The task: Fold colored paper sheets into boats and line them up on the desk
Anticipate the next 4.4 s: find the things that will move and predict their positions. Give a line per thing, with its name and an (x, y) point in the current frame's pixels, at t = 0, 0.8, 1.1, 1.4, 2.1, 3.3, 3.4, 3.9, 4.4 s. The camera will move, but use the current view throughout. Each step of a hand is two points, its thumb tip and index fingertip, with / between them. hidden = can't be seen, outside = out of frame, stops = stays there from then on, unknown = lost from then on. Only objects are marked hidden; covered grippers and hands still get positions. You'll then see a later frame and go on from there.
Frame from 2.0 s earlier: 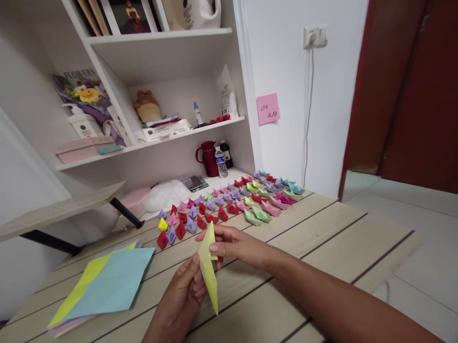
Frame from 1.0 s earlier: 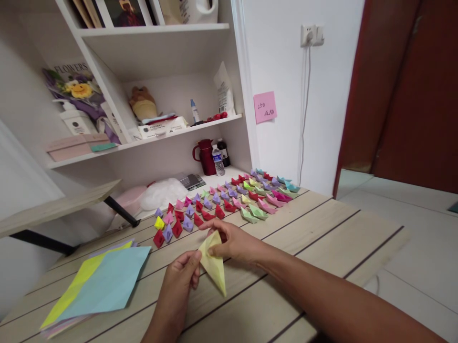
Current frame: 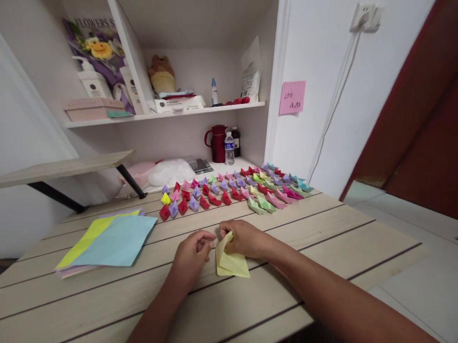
pale yellow folded paper: (230, 259) (251, 309) (260, 321) (266, 318) (268, 326) (271, 334) stops
left hand: (214, 244)/(215, 239) (207, 261)/(213, 251) (249, 335)/(236, 283) outside/(256, 301) outside/(257, 307) (249, 331)/(256, 315) (252, 332)/(256, 314) (253, 316)/(250, 320) (254, 319)/(252, 310)
right hand: (228, 250)/(224, 242) (262, 289)/(253, 283) (281, 313)/(265, 301) (278, 309)/(251, 293) (297, 342)/(282, 327) (282, 334)/(274, 314) (280, 327)/(275, 313) (277, 315)/(278, 316) outside/(275, 312)

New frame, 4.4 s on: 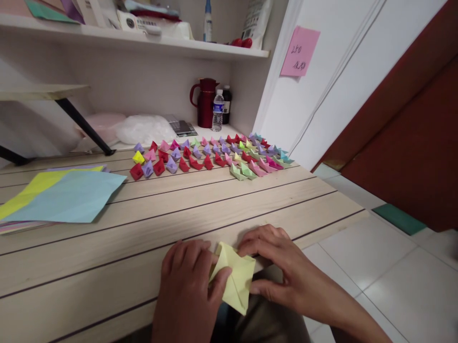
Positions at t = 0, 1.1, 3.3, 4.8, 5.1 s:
pale yellow folded paper: (235, 276) (230, 274) (208, 270) (211, 261) (210, 261)
left hand: (220, 266)/(219, 259) (224, 270)/(211, 249) (192, 253)/(192, 270) (198, 276)/(199, 275) (198, 268)/(197, 265)
right hand: (247, 286)/(240, 260) (234, 252)/(244, 259) (241, 331)/(235, 298) (224, 255)/(230, 262) (225, 255)/(230, 260)

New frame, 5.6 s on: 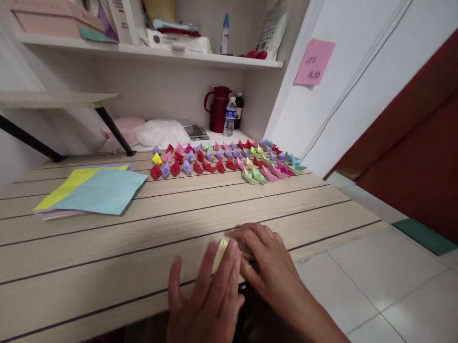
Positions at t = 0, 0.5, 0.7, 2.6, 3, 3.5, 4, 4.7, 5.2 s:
pale yellow folded paper: (223, 252) (233, 254) (229, 254) (217, 266) (219, 256) (223, 273) (226, 283) (222, 287) (227, 284)
left hand: (228, 284)/(236, 259) (213, 290)/(235, 260) (209, 291)/(232, 262) unknown
right hand: (239, 254)/(230, 240) (263, 274)/(259, 242) (256, 284)/(237, 257) (234, 272)/(242, 290) (239, 278)/(235, 288) (249, 263)/(236, 256) (241, 262)/(236, 283) (244, 278)/(220, 254) (239, 284)/(217, 255)

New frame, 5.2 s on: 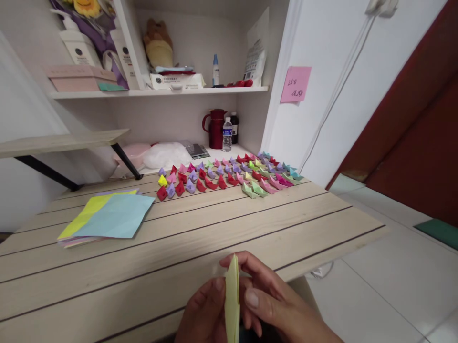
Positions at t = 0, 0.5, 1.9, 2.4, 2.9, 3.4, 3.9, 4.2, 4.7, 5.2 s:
pale yellow folded paper: (233, 298) (237, 302) (236, 296) (221, 286) (231, 297) (232, 290) (224, 273) (228, 270) (229, 272) (230, 285)
right hand: (243, 297)/(223, 272) (243, 296)/(228, 290) (238, 292)/(248, 298) (237, 283)/(235, 293) (239, 285)/(224, 287) (244, 294)/(224, 271) (243, 313)/(227, 279) (246, 312)/(230, 276) (240, 306)/(227, 262) (246, 301)/(230, 270)

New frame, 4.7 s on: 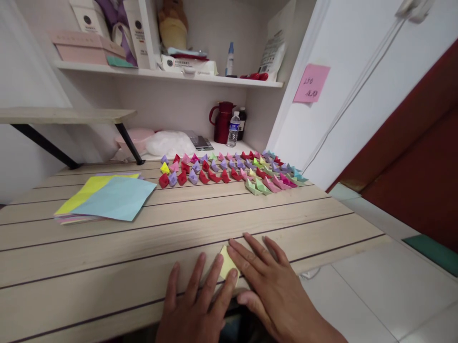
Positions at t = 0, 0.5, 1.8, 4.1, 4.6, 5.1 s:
pale yellow folded paper: (228, 263) (228, 275) (225, 278) (231, 286) (226, 268) (229, 288)
left hand: (203, 303)/(236, 277) (217, 295)/(228, 277) (212, 280)/(219, 280) unknown
right hand: (237, 296)/(227, 253) (243, 293)/(230, 261) (232, 271)/(232, 275) (229, 277)/(231, 277) (232, 259)/(221, 246) (244, 294)/(232, 279)

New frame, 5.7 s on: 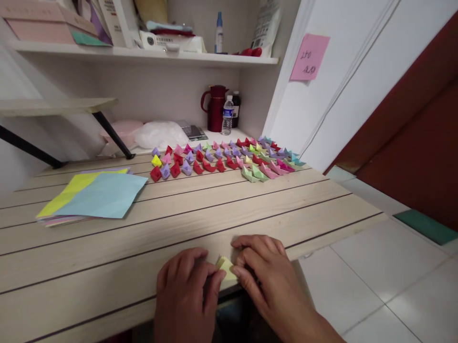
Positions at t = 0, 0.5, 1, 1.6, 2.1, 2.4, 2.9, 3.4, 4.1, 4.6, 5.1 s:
pale yellow folded paper: (226, 270) (221, 266) (214, 269) (218, 269) (216, 270) (213, 281) (215, 269) (214, 266) (212, 254) (214, 252) (214, 266)
left hand: (214, 275)/(213, 274) (208, 267)/(209, 265) (201, 275)/(193, 263) (191, 310)/(212, 270) (192, 301)/(209, 269) (187, 306)/(204, 279) (187, 307)/(212, 270) (185, 311)/(213, 272) (188, 303)/(213, 265) (189, 302)/(211, 262) (180, 311)/(199, 279)
right hand: (238, 266)/(239, 272) (233, 266)/(241, 271) (237, 295)/(223, 268) (248, 284)/(236, 257) (227, 272)/(224, 268) (226, 274)/(226, 277) (225, 268)/(221, 274) (217, 258)/(221, 263) (218, 253)/(221, 255) (225, 291)/(211, 258) (239, 286)/(217, 271)

